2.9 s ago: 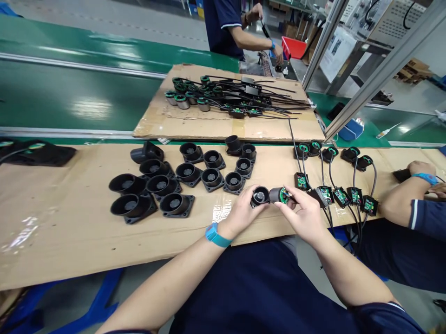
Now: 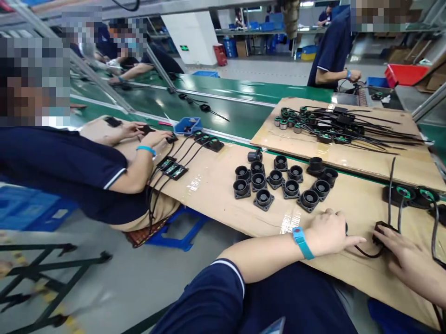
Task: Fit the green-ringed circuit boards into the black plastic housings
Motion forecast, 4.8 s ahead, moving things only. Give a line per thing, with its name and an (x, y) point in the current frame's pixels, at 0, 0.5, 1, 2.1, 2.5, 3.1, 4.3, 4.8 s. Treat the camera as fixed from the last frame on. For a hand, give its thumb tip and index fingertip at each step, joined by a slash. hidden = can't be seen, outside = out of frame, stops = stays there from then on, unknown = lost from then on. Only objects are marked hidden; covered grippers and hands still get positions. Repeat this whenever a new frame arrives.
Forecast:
black plastic housing: (341, 228) (266, 207) hidden (227, 147) stops
green-ringed circuit board with cable: (289, 214) (260, 208) hidden (226, 143) stops
black plastic housing: (308, 199) (308, 199) (308, 199) (308, 199) (308, 199) (313, 209) (311, 219) (309, 224)
green-ringed circuit board with cable: hidden hidden hidden (280, 126) (324, 115) (352, 235) (316, 218) (313, 225)
left hand: (365, 241)/(340, 221) (268, 212)/(269, 203) unknown
right hand: (390, 253)/(370, 231) (306, 252)/(305, 238) (276, 160)/(278, 154) (274, 132)/(280, 125) (316, 120)/(324, 111) (349, 241)/(354, 222) (315, 226)/(313, 209) (318, 233)/(312, 215)

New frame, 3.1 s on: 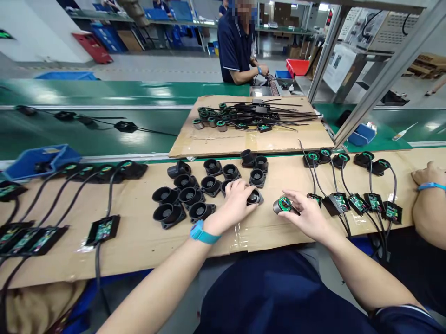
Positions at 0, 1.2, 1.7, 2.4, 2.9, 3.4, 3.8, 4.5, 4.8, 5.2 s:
black plastic housing: (254, 197) (254, 207) (252, 213) (257, 209) (255, 210) (257, 209) (257, 210) (271, 194) (263, 203) (263, 209)
green-ringed circuit board with cable: (282, 205) (256, 204) (255, 211) (258, 205) (257, 207) (258, 207) (259, 208) (274, 191) (265, 201) (263, 206)
left hand: (255, 201)/(258, 188) (259, 213)/(258, 196) (262, 215)/(259, 199) (263, 216)/(261, 197) (263, 215)/(260, 198) (262, 215)/(260, 198) (262, 214)/(259, 198) (269, 231)/(245, 190) (240, 223)/(236, 192) (256, 216)/(250, 196)
right hand: (281, 211)/(282, 193) (256, 212)/(250, 198) (258, 217)/(250, 204) (262, 220)/(258, 197) (258, 215)/(254, 204) (268, 214)/(270, 209) (275, 213)/(275, 219) (264, 201)/(265, 190) (263, 206)/(263, 197) (282, 212)/(274, 196)

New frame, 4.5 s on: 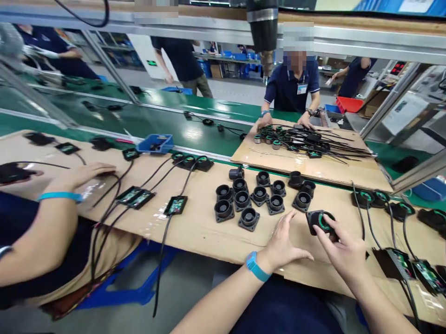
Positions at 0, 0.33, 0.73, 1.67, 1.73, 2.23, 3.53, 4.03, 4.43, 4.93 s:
black plastic housing: (320, 223) (308, 229) (308, 236) (342, 195) stops
green-ringed circuit board with cable: (325, 221) (311, 227) (308, 232) (346, 192) stops
black plastic housing: (302, 201) (302, 201) (302, 201) (302, 201) (302, 201) (301, 204) (290, 225) (281, 228) (278, 226) (277, 225)
green-ringed circuit board with cable: hidden hidden hidden hidden hidden (288, 149) (324, 226) (302, 231) (297, 230) (295, 223)
left hand: (313, 263)/(294, 210) (293, 243)/(287, 210) (299, 240)/(298, 217) (341, 205)/(347, 189) (338, 208)/(344, 193) (307, 213)/(302, 206) (295, 232)/(295, 216) (287, 234)/(282, 215) (283, 230)/(279, 214) (284, 231)/(276, 213)
right hand: (311, 228)/(314, 217) (309, 233)/(310, 223) (330, 247)/(323, 226) (368, 261)/(372, 250) (367, 262)/(371, 252) (287, 153)/(289, 149) (323, 234)/(323, 217) (316, 235)/(317, 240) (311, 238)/(313, 242) (294, 228)/(291, 218)

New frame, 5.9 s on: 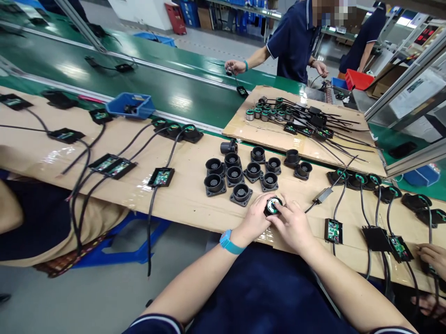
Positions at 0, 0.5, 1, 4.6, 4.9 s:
black plastic housing: (272, 207) (281, 204) (279, 206) (204, 140) (204, 140)
green-ringed circuit board with cable: (275, 205) (283, 201) (281, 203) (203, 136) (203, 136)
left hand: (274, 212)/(277, 196) (284, 232)/(267, 186) (263, 220)/(263, 194) (219, 241)/(217, 242) (222, 149)/(220, 147)
right hand: (271, 215)/(273, 203) (275, 209)/(275, 200) (281, 214)/(280, 208) (334, 208)/(333, 201) (299, 150)/(299, 146)

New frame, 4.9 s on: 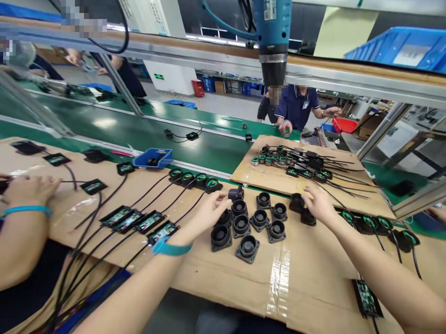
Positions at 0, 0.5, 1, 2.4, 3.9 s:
black plastic housing: (236, 194) (235, 190) (233, 189) (293, 269) (291, 271)
green-ringed circuit board with cable: hidden (256, 158) (301, 141) (319, 270) (294, 268)
left hand: (232, 201)/(229, 197) (241, 196)/(238, 191) (246, 198)/(236, 187) (299, 282)/(291, 248) (293, 277)/(294, 256)
right hand: (303, 195)/(301, 191) (251, 163)/(254, 157) (296, 146)/(305, 134) (315, 280)/(317, 256) (290, 283)/(292, 258)

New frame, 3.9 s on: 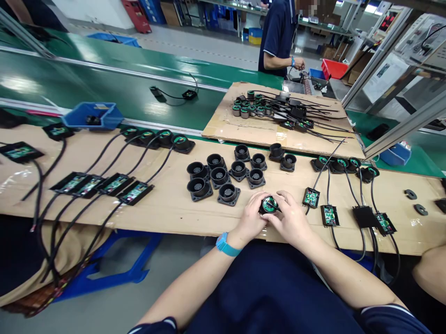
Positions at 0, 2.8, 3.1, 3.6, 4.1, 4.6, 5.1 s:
black plastic housing: (288, 162) (293, 169) (289, 182) (292, 187) (290, 184) (282, 191) (276, 197)
green-ringed circuit board with cable: hidden hidden hidden (262, 107) (300, 76) (360, 162) (310, 185)
left hand: (270, 211)/(270, 196) (294, 173)/(295, 171) (291, 189)/(294, 182) (295, 195)/(294, 175) (292, 191)/(290, 172) (289, 199)/(283, 185) (281, 203)/(279, 186)
right hand: (266, 215)/(268, 197) (373, 154)/(375, 152) (302, 126)/(302, 125) (260, 112)/(261, 106) (296, 78)/(304, 67) (357, 173)/(375, 150) (312, 191)/(315, 176)

